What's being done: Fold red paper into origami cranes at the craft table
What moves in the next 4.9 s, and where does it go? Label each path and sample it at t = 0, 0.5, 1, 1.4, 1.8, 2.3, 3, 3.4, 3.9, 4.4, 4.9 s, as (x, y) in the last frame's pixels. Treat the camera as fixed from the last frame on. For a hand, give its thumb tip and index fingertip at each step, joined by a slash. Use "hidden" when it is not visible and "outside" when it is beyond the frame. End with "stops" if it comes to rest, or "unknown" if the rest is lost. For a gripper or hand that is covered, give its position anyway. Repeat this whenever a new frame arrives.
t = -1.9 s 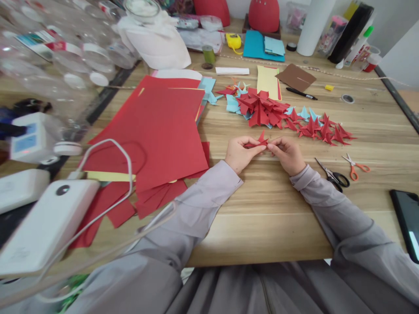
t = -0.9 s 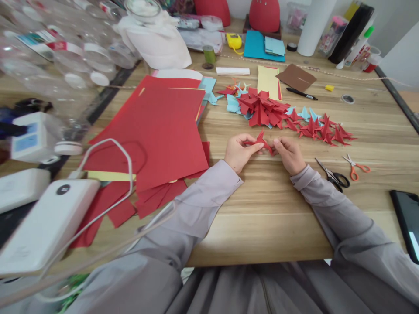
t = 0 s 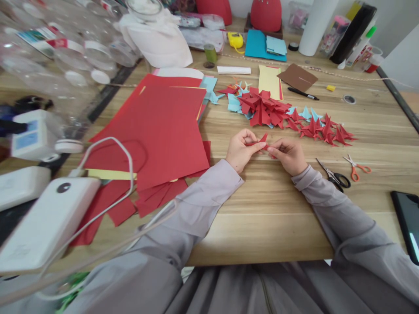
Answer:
red origami crane: (264, 143) (269, 148) (265, 148) (265, 148) (264, 148) (265, 151) (265, 153) (266, 156) (265, 147) (267, 149) (268, 156)
left hand: (269, 144)/(255, 143) (273, 148)/(268, 146) (272, 149)/(266, 143) (272, 148)/(267, 146) (273, 149)/(267, 147) (267, 138)/(266, 148) (268, 139)/(266, 147) (274, 158)/(268, 151) (271, 147)/(266, 142) (273, 151)/(268, 145) (274, 151)/(269, 150)
right hand: (267, 149)/(269, 152) (269, 148)/(270, 146) (270, 146)/(273, 144) (268, 148)/(272, 146) (268, 148)/(272, 150) (269, 148)/(274, 152) (269, 150)/(274, 153) (269, 152)/(275, 155) (263, 157)/(269, 158) (262, 158)/(272, 161) (270, 150)/(270, 149)

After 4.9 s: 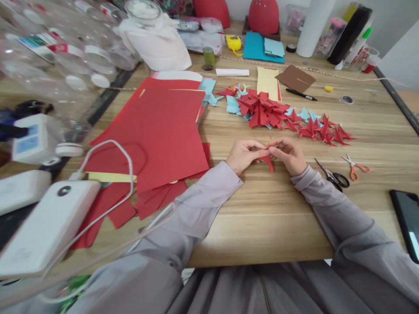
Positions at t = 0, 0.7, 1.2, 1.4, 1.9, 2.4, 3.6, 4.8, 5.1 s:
red origami crane: (267, 157) (266, 159) (267, 162) (268, 162) (263, 149) (262, 146) (261, 145) stops
left hand: (273, 152)/(268, 151) (275, 155)/(267, 155) (276, 160)/(268, 160) (276, 160)/(269, 160) (268, 143)/(262, 145) (272, 152)/(265, 147) (271, 148)/(265, 146) (270, 143)/(265, 146) (269, 144)/(264, 144)
right hand: (268, 151)/(269, 150) (267, 151)/(270, 152) (267, 150)/(273, 157) (269, 147)/(272, 157) (262, 158)/(267, 154) (266, 152)/(269, 155) (266, 151)/(268, 155) (267, 148)/(268, 153) (270, 146)/(271, 150)

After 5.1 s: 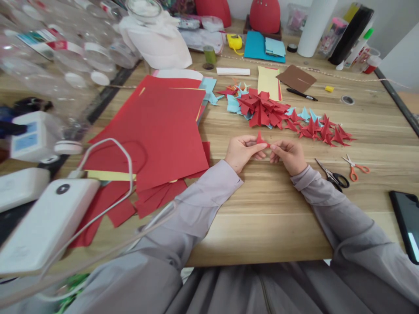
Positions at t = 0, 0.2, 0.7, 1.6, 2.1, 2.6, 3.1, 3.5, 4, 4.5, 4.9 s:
red origami crane: (261, 141) (263, 142) (265, 143) (272, 135) (267, 141) stops
left hand: (270, 144)/(264, 144) (271, 149)/(265, 144) (271, 150)/(265, 146) (259, 134)/(260, 126) (268, 148)/(266, 141) (267, 148)/(265, 146) (269, 150)/(266, 148) (270, 147)/(266, 145) (270, 146)/(268, 144) stops
right hand: (270, 145)/(271, 150) (269, 146)/(271, 149) (268, 147)/(270, 154) (277, 137)/(276, 143) (268, 147)/(269, 143) (267, 153)/(272, 142) (266, 152)/(269, 143) (267, 149)/(268, 146) stops

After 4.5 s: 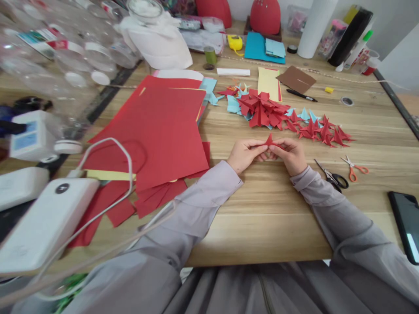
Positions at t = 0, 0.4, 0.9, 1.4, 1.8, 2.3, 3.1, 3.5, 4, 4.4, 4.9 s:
right hand: (269, 147)/(271, 146) (269, 148)/(270, 145) (270, 150)/(273, 145) (270, 148)/(272, 143) (270, 149)/(273, 148) (273, 147)/(274, 146) (271, 148)/(276, 145) (272, 147)/(278, 145) (274, 145)/(279, 143) (272, 148)/(275, 145) (273, 146)/(279, 145)

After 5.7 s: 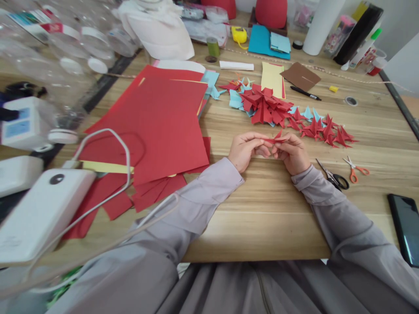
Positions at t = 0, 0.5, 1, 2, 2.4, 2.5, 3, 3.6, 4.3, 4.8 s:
left hand: (266, 141)/(267, 139) (266, 142)/(269, 137) (268, 141)/(267, 139) (272, 143)/(270, 141) (271, 145)/(271, 138) (271, 146)/(272, 139) (271, 140)/(268, 136) (273, 148)/(266, 141) (274, 149)/(268, 141) (274, 144)/(268, 144)
right hand: (275, 144)/(279, 143) (276, 143)/(281, 142) (275, 145)/(280, 143) (275, 144)/(279, 142) (275, 143)/(278, 141) (274, 144)/(278, 142) (275, 145)/(276, 147) (274, 146)/(279, 142) (272, 144)/(273, 150) (271, 146)/(272, 153)

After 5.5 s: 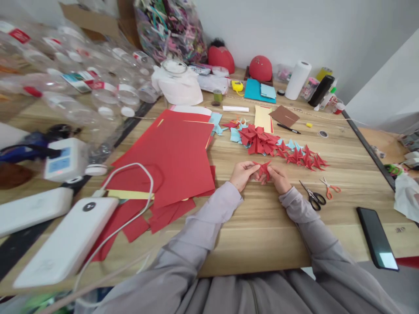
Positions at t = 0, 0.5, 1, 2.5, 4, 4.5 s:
left hand: (263, 166)/(259, 169) (266, 170)/(261, 170) (267, 167)/(261, 168) (267, 169)/(265, 161) (265, 165)/(263, 166) (267, 168)/(265, 172)

